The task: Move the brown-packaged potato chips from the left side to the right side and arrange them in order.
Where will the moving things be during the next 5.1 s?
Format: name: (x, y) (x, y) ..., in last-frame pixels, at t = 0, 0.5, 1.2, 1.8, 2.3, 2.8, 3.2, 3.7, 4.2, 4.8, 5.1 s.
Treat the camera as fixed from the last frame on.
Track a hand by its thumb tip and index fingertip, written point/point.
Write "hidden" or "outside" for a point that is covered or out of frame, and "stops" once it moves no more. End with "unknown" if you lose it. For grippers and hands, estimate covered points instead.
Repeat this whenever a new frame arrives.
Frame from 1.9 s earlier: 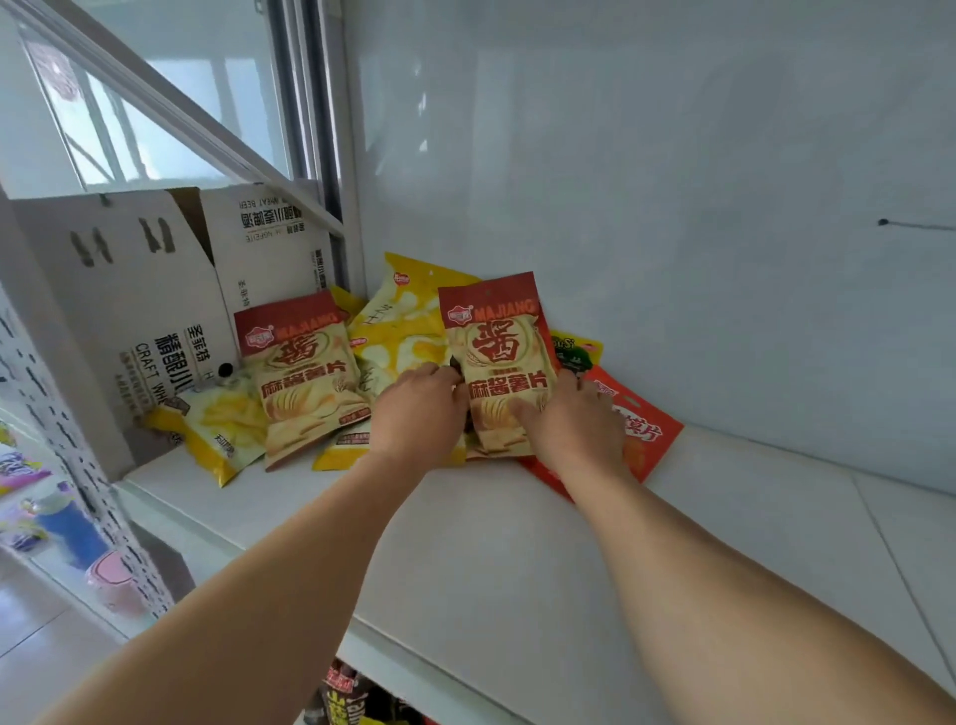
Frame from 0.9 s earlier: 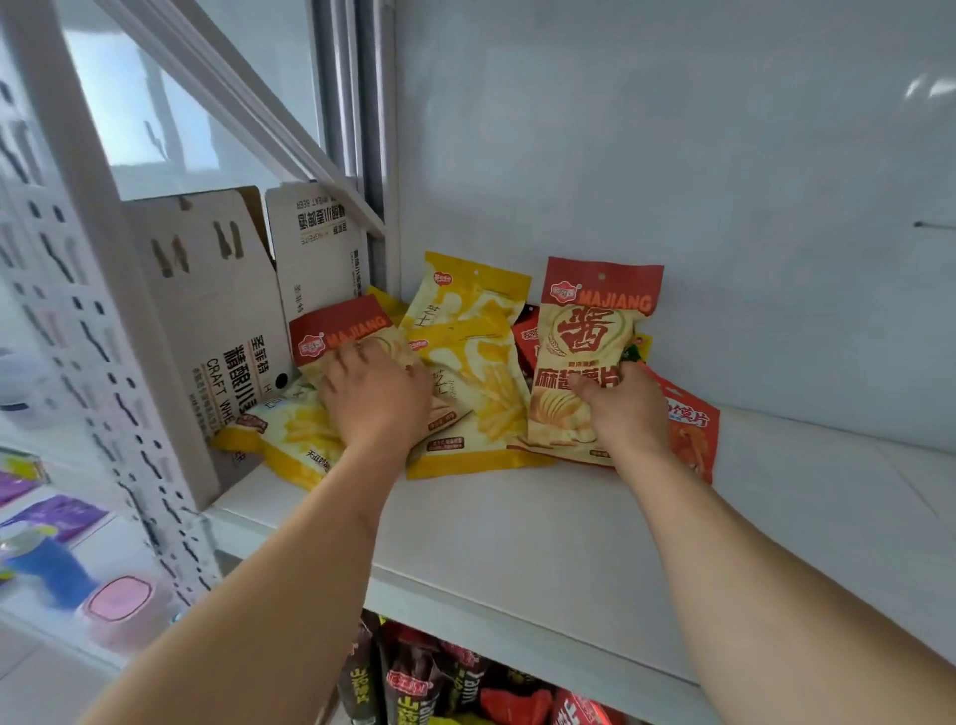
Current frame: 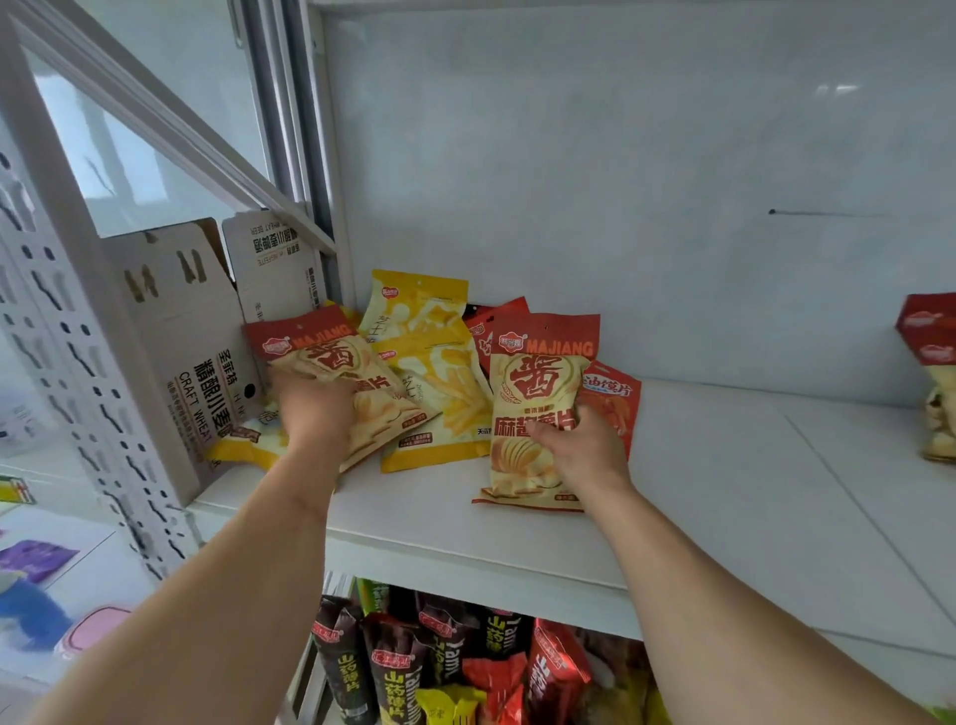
brown Majiang chip bag: (538, 410) (646, 440) outside outside outside outside outside outside outside stops
brown Majiang chip bag: (341, 381) (477, 352) (949, 467) outside outside outside outside stops
left hand: (352, 381)/(299, 369) (480, 349)/(472, 347) outside outside outside outside outside outside (879, 492)/(860, 492) (579, 475)/(577, 476) (533, 418)/(523, 416)
right hand: (528, 419)/(543, 415) (638, 450)/(648, 457) outside outside outside outside outside outside outside (670, 449)/(657, 442) (599, 408)/(601, 411)

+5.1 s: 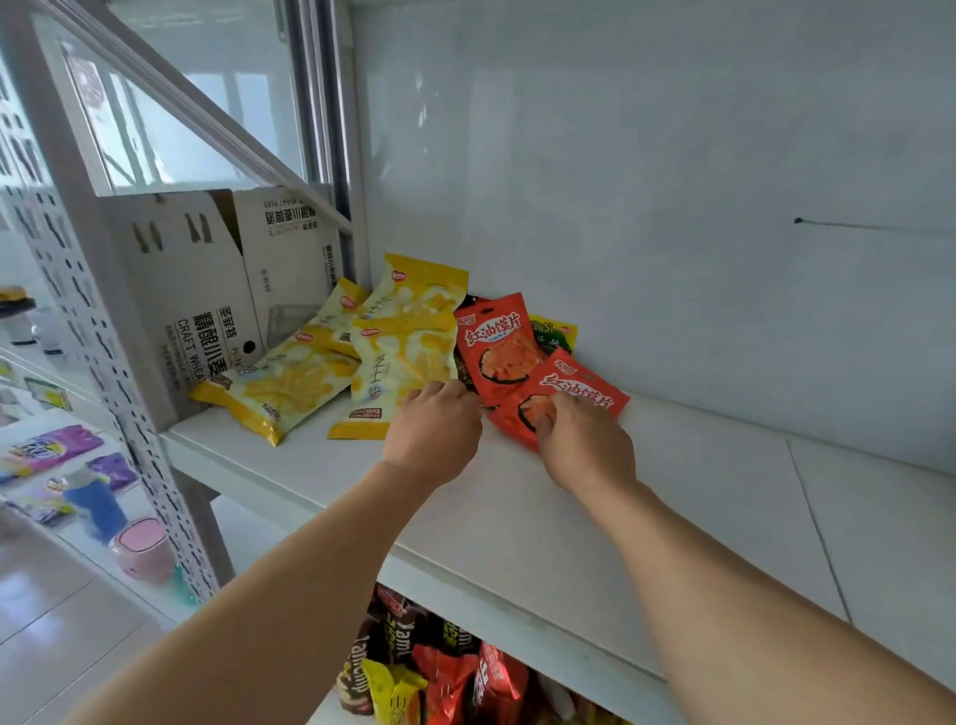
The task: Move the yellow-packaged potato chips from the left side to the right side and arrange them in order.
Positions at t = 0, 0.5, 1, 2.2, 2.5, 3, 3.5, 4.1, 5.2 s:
yellow cheese crisp bag: (397, 374) (404, 374) (398, 377) (424, 380) (427, 361) (489, 358) (690, 415) (852, 436) (789, 390)
yellow cheese crisp bag: (281, 386) (281, 386) (293, 398) (290, 399) (270, 406) (276, 394) (503, 465) (729, 478) (788, 492)
left hand: (473, 406)/(471, 405) (350, 343)/(349, 339) (319, 340)/(308, 336) (282, 384)/(279, 378) (254, 393)/(258, 391) (242, 385)/(250, 368) (452, 461)/(470, 444) (746, 470)/(748, 452) (836, 461)/(802, 465)
right hand: (542, 407)/(550, 412) (424, 355)/(453, 355) (397, 352)/(445, 356) (415, 368)/(456, 378) (413, 355)/(441, 355) (467, 364)/(480, 376) (669, 421)/(677, 440) (882, 440)/(885, 453) (917, 463)/(928, 496)

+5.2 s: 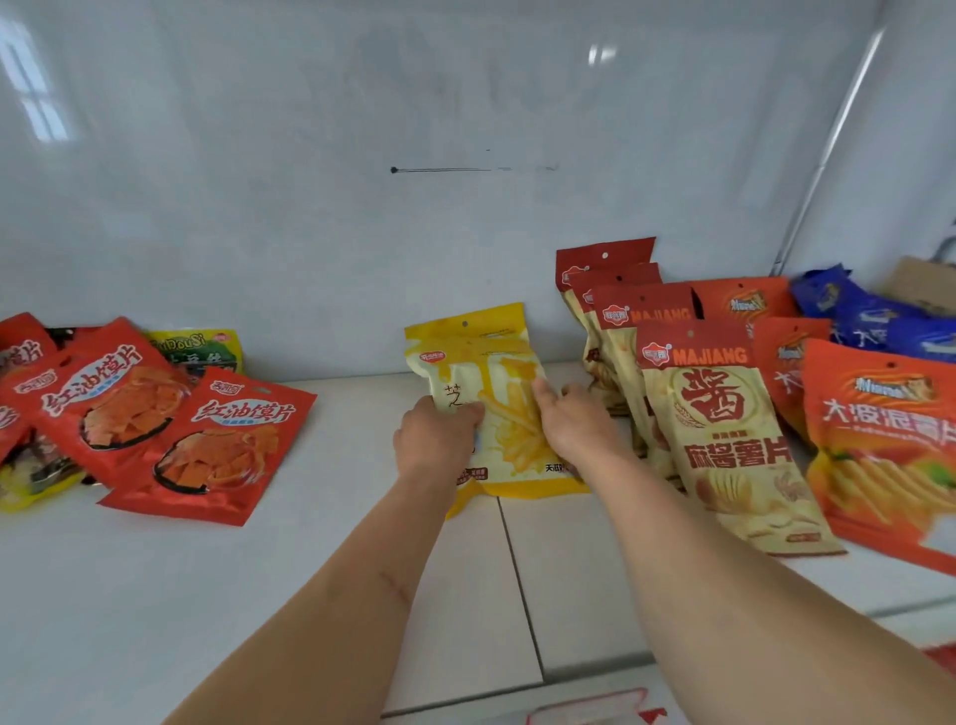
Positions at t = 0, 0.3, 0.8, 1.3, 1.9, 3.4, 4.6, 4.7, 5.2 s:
yellow cheese crisp bag: (493, 419) (508, 410) (506, 406) (525, 395) stops
yellow cheese crisp bag: outside outside outside outside outside outside (246, 434) (313, 440) (538, 419)
yellow cheese crisp bag: outside outside outside outside outside outside outside (23, 690) (327, 602)
left hand: (483, 396)/(469, 405) (503, 399)/(488, 409) (458, 393)/(416, 390) (183, 492)/(192, 480) outside outside outside outside (280, 616)/(303, 605)
right hand: (542, 371)/(562, 390) (552, 375)/(564, 399) (557, 369)/(576, 367) (307, 467)/(304, 456) outside outside (230, 446)/(260, 473) (305, 452)/(337, 475) (555, 421)/(575, 425)

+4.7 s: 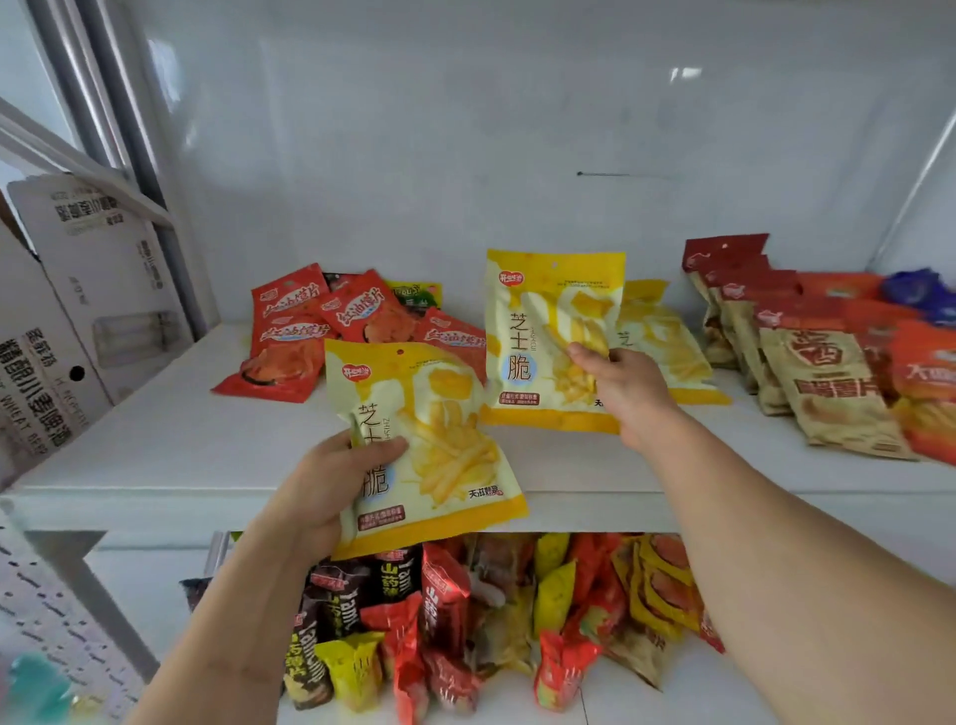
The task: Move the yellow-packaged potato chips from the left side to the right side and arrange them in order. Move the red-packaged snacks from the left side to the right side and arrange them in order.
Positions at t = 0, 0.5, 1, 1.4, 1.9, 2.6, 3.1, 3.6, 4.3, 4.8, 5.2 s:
yellow cheese crisp bag: (554, 341) (685, 353) (656, 353) (649, 347) (639, 312) stops
yellow cheese crisp bag: (423, 445) (571, 434) (631, 422) (654, 405) (692, 389) (678, 383) (684, 376) stops
red snack pouch: (453, 344) (453, 344) (453, 344) (453, 344) (453, 344) (453, 344) (453, 344) (453, 344) (442, 355) (439, 358) (454, 346)
left hand: (405, 448)/(411, 445) (558, 425)/(561, 428) (626, 415)/(619, 419) (652, 404)/(642, 406) (694, 390)/(660, 386) (688, 378)/(626, 361) (610, 390)/(586, 381) (464, 399)/(448, 396) (378, 325)/(366, 360) (372, 327)/(375, 322) (374, 311)/(368, 315)
right hand: (571, 337)/(576, 359) (710, 345)/(714, 358) (683, 358)/(689, 367) (683, 348)/(688, 359) (723, 351)/(699, 364) (704, 353)/(705, 368) (655, 370)/(654, 365) (509, 377)/(509, 379) (434, 349)/(488, 360) (429, 357)/(484, 344) (450, 354)/(464, 348)

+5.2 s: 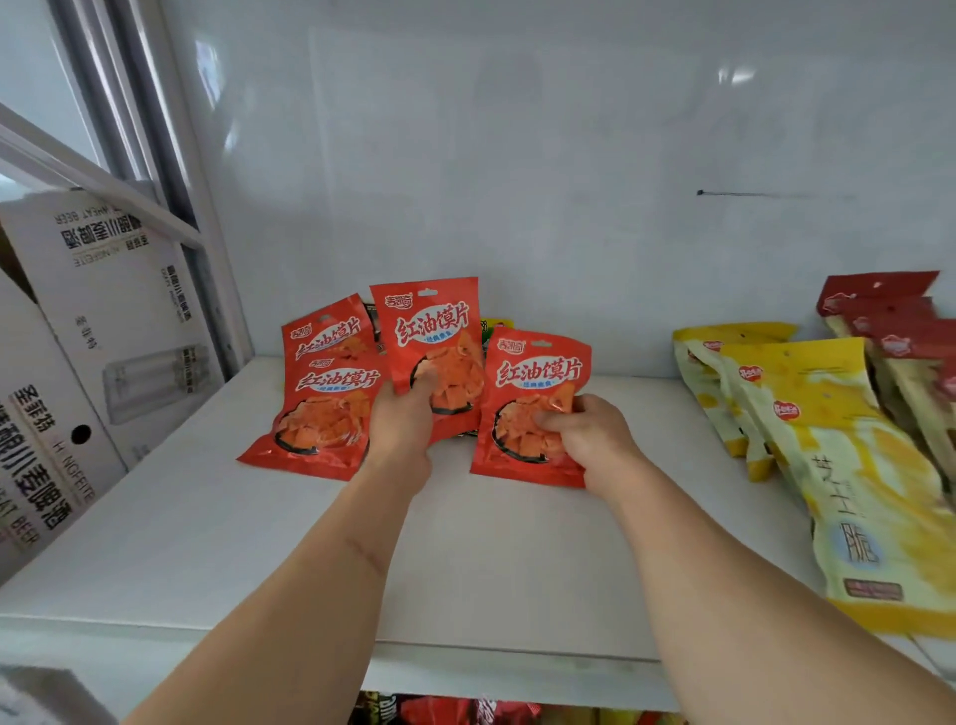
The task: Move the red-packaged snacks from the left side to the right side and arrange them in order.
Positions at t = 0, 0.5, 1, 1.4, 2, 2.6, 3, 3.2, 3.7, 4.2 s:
red snack pouch: (532, 407) (601, 372) (605, 358) (600, 365) (594, 344) stops
red snack pouch: (433, 354) (459, 371) (547, 376) (551, 380) (611, 404) (622, 405) (627, 398) stops
left hand: (437, 363)/(427, 364) (458, 383)/(451, 370) (548, 375)/(541, 367) (547, 377)/(544, 375) (613, 397)/(586, 398) (598, 395)/(557, 392) (491, 395)/(476, 384) (404, 393)/(395, 387) (343, 407)/(298, 400) (324, 417)/(287, 391)
right hand: (528, 418)/(544, 408) (604, 372)/(610, 367) (615, 362)/(617, 359) (615, 366)/(639, 361) (656, 377)/(654, 380) (641, 383)/(649, 383) (551, 383)/(544, 370) (480, 385)/(472, 365) (369, 334)/(372, 338) (341, 324)/(359, 349)

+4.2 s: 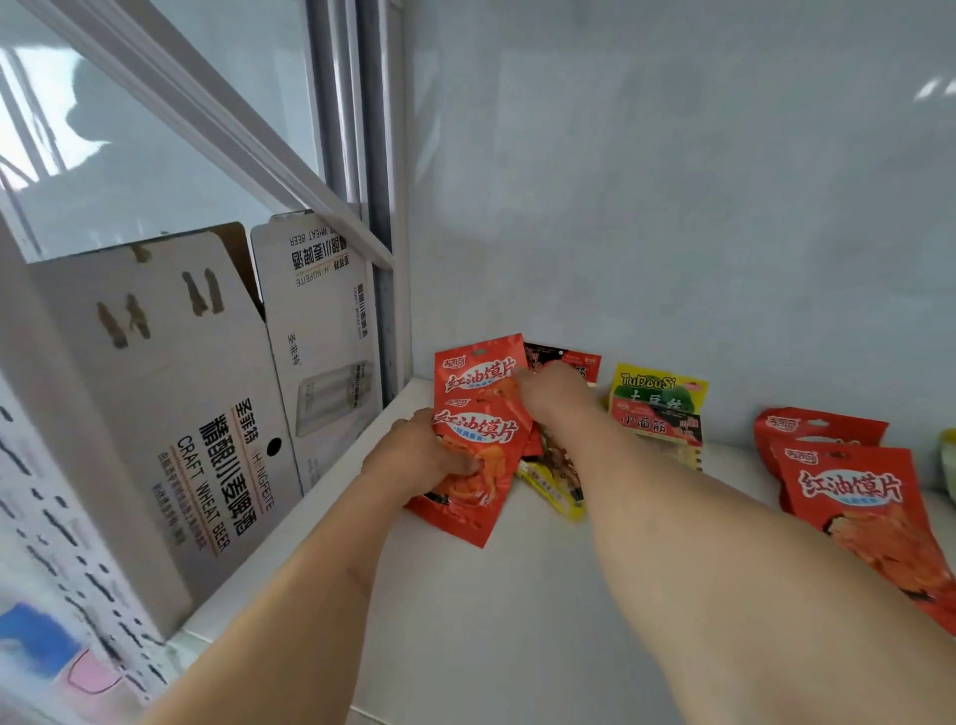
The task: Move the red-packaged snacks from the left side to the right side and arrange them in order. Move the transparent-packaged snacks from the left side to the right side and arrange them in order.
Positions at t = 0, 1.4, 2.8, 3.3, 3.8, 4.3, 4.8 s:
red snack pouch: (471, 466) (530, 532) (827, 655) (896, 663) (894, 660) (953, 674) (953, 674)
red snack pouch: (482, 374) (616, 398) (888, 572) (879, 532) stops
bunch of transparent snack packets: (620, 419) (620, 419) (620, 419) (620, 419) (620, 419) (620, 419) (580, 429)
left hand: (494, 468)/(449, 426) (522, 522)/(502, 500) (866, 651)/(779, 609) (899, 633)/(817, 610) (904, 624)/(797, 595) (702, 538)/(659, 528) (551, 451)/(521, 442)
right hand: (516, 364)/(527, 391) (613, 418)/(611, 425) (933, 585)/(954, 586) outside outside (825, 542)/(819, 534) (672, 463)/(702, 461)

